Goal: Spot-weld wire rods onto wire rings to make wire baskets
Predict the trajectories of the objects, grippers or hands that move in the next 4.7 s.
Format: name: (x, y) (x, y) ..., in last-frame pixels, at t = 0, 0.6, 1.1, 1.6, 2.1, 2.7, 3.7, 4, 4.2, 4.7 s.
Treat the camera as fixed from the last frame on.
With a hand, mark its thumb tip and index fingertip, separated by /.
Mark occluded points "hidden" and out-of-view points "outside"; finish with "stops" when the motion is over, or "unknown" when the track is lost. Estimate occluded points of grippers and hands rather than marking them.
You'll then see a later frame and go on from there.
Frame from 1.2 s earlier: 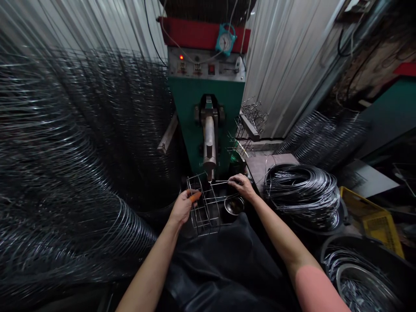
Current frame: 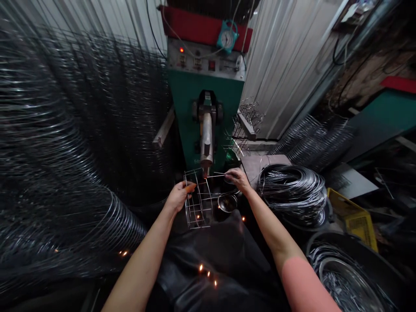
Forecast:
round wire basket with handle: (199, 199) (198, 195) (197, 193) (198, 191) (199, 190) (191, 253) (192, 226) (196, 210) (192, 214) (194, 204)
left hand: (197, 185)/(194, 185) (196, 183)/(192, 184) (195, 182)/(191, 182) (196, 177)/(191, 178) (196, 177)/(191, 177) (158, 240)/(164, 235) (194, 238)/(179, 226) (197, 212)/(183, 201) (195, 205)/(183, 197) (194, 197)/(183, 188)
right hand: (227, 174)/(226, 175) (221, 183)/(220, 182) (214, 179)/(215, 179) (214, 175)/(215, 175) (214, 175)/(214, 175) (231, 237)/(226, 217) (215, 229)/(211, 231) (211, 219)/(208, 218) (224, 199)/(227, 190) (216, 184)/(217, 184)

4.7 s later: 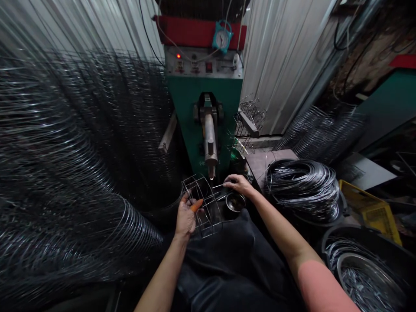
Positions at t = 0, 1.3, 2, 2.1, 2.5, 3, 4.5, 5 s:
round wire basket with handle: (203, 206) (210, 200) (208, 198) (207, 196) (207, 194) (207, 194) (227, 289) (209, 286)
left hand: (203, 200)/(191, 191) (203, 189)/(196, 185) (203, 189)/(195, 185) (202, 188)/(194, 183) (200, 185)/(193, 181) (199, 182)/(193, 180) (211, 217)/(211, 197) (191, 207)/(192, 186)
right hand: (223, 185)/(224, 185) (222, 176)/(223, 176) (223, 180)/(228, 181) (222, 179)/(227, 180) (219, 176)/(225, 177) (219, 172)/(223, 173) (217, 198)/(222, 192) (236, 195)/(227, 187)

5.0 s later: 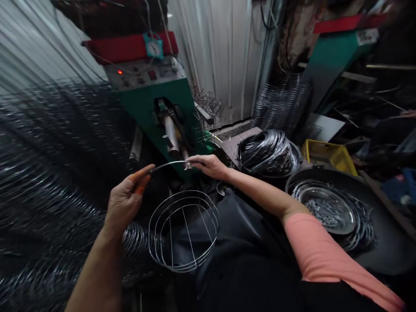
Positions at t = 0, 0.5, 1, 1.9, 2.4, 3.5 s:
round wire basket with handle: (183, 227) (204, 237) (204, 230) (207, 225) (207, 224) (206, 221)
left hand: (151, 179)/(151, 167) (174, 177)/(178, 171) stops
right hand: (192, 166)/(185, 163) (197, 170)/(194, 168) (195, 169)/(191, 168) (193, 168)/(191, 167) (192, 168)/(190, 168) (192, 167)/(195, 170)

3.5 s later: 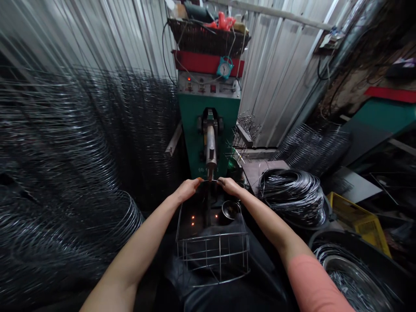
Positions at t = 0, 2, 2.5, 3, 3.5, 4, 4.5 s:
round wire basket with handle: (213, 250) (212, 250) (208, 249) (205, 248) (202, 247) (199, 244) (191, 232)
short metal rod piece: hidden hidden hidden hidden hidden (286, 239) (224, 202)
right hand: (217, 183)/(218, 186) (245, 283)/(239, 267) (344, 300)/(343, 299) (361, 300)/(354, 306) (365, 311)/outside (284, 238)/(283, 239) (223, 200)/(222, 204)

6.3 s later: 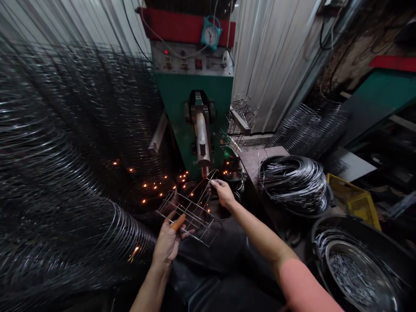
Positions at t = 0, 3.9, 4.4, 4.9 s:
round wire basket with handle: (190, 217) hidden hidden (194, 253)
right hand: (211, 184)/(210, 186) (362, 268)/(357, 261) (355, 273)/(350, 267) (354, 271)/(347, 262)

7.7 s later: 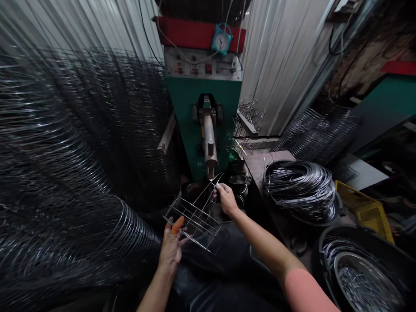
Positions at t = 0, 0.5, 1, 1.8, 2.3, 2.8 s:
round wire basket with handle: (196, 223) (194, 217) (191, 217) (179, 266) hidden hidden
left hand: (179, 223)/(172, 217) (179, 219)/(170, 214) (180, 220)/(176, 212) (152, 280)/(142, 255) unknown
right hand: (217, 184)/(216, 189) (218, 192)/(216, 193) (215, 214)/(211, 216) (228, 262)/(220, 245) unknown

